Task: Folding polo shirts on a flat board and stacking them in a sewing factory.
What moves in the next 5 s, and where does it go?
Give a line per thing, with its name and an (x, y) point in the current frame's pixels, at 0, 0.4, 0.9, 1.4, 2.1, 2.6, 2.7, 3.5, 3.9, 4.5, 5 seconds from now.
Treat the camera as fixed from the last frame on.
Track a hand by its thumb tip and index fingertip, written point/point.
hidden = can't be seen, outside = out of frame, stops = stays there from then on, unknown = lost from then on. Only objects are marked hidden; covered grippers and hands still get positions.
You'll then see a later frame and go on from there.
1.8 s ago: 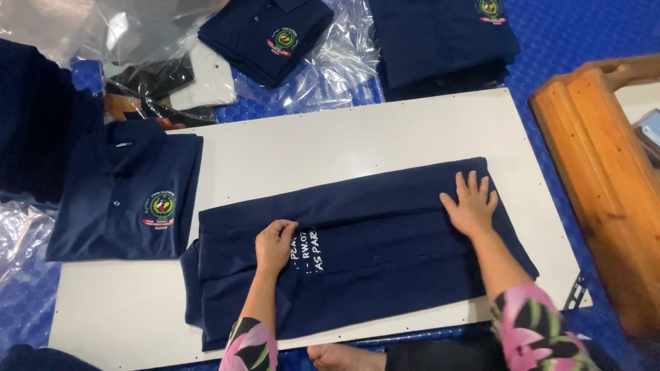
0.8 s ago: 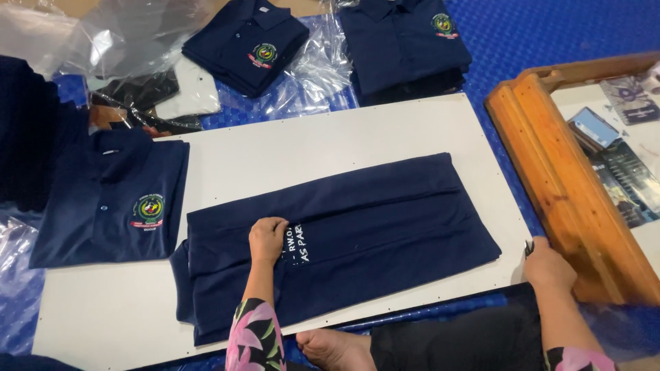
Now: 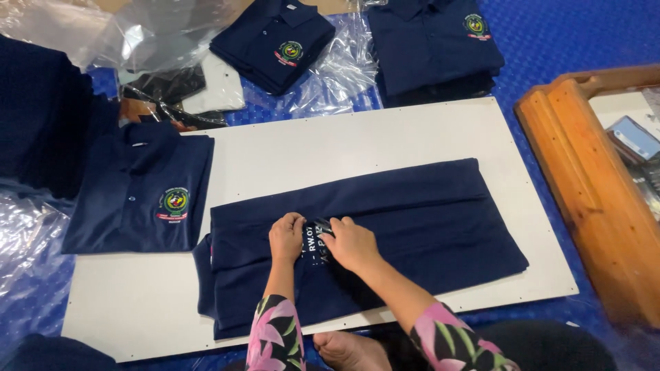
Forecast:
black thread snips: (323, 226) (315, 228) (329, 225) (554, 233) (552, 243) stops
left hand: (301, 219)/(301, 221) (302, 218)/(303, 220) (295, 220)/(298, 222) (381, 294)/(382, 300) (367, 230)/(350, 204) (356, 234)/(339, 211) (355, 235)/(337, 211) (357, 233)/(344, 211) (356, 231)/(340, 209) (514, 281)/(497, 243) (449, 202)/(434, 195)
right hand: (325, 238)/(334, 223) (317, 234)/(327, 234) (330, 232)/(336, 229) (552, 240)/(558, 245) (523, 201)/(521, 195) (477, 168)/(484, 170) (480, 165)/(484, 168) (450, 161)/(460, 143) (524, 188)/(523, 181) (514, 237)/(526, 224) (484, 252)/(481, 224)

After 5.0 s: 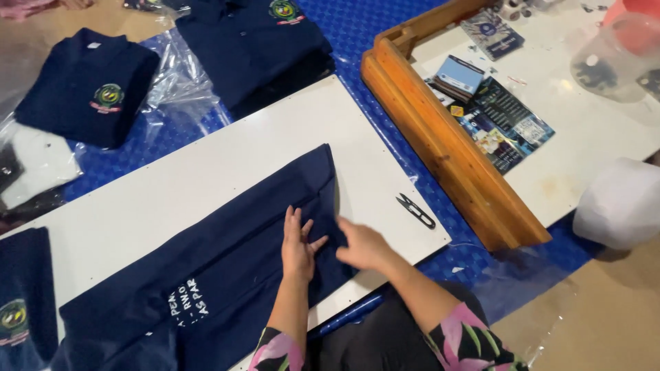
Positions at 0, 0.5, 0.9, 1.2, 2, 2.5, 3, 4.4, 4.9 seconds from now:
navy polo shirt with white lettering and chest logo: (222, 276) (204, 290) (208, 286) (208, 286) (208, 286) (197, 302) (238, 317) (181, 323) (162, 327)
left hand: (292, 216)/(289, 208) (281, 230)/(263, 218) (287, 231)/(265, 219) (317, 250)/(287, 220) (295, 209)/(277, 188) (336, 293)/(316, 264) (347, 353)/(340, 319) outside outside
right hand: (342, 252)/(339, 222) (311, 247)/(304, 231) (329, 243)/(326, 214) (344, 285)/(314, 245) (351, 274)/(353, 267) (338, 253)/(329, 228) (366, 220)/(354, 216) (135, 253)/(141, 237) (137, 255)/(123, 246)

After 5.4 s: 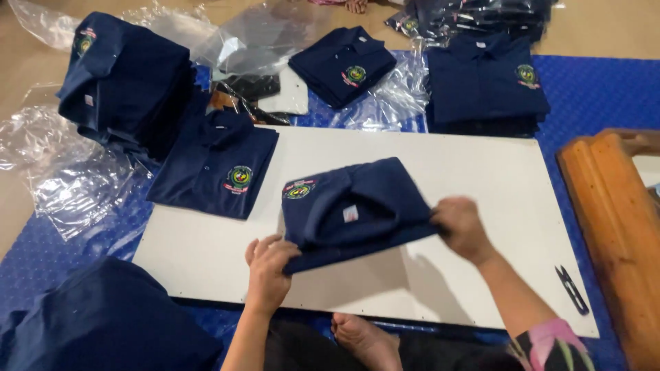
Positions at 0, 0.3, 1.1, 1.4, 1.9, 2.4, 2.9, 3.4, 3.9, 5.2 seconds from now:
navy polo shirt with white lettering and chest logo: (356, 211) (350, 220) (349, 226) (348, 228) (350, 239) (352, 254) (356, 253) (357, 254) (353, 255) (344, 250)
left hand: (291, 260)/(301, 254) (292, 269)/(289, 266) (298, 269)/(299, 273) (302, 271)/(303, 277) (301, 290)/(298, 295) (283, 217)/(282, 223) (294, 214)/(299, 228) (300, 229)/(296, 229) (287, 204)/(290, 214) (332, 255)/(310, 232)
right hand: (432, 224)/(432, 223) (429, 254)/(425, 251) (419, 243)/(420, 241) (414, 242)/(416, 244) (420, 266)/(421, 266) (369, 242)/(375, 226) (371, 241)/(378, 228) (373, 242)/(379, 228) (373, 241)/(378, 227) (377, 250)/(389, 229)

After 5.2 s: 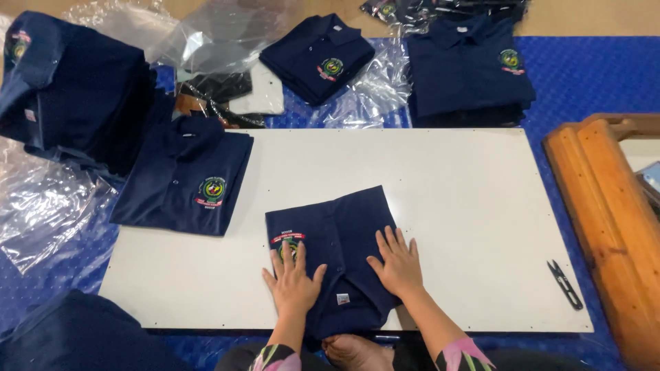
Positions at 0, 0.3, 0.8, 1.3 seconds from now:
navy polo shirt with white lettering and chest logo: (335, 260) (339, 264) (343, 245) (346, 244)
left hand: (322, 266)/(298, 244) (293, 285)/(268, 267) (282, 270)/(275, 264) (289, 283)/(284, 275)
right hand: (369, 258)/(380, 234) (403, 270)/(413, 256) (392, 285)/(406, 256) (412, 295)/(407, 290)

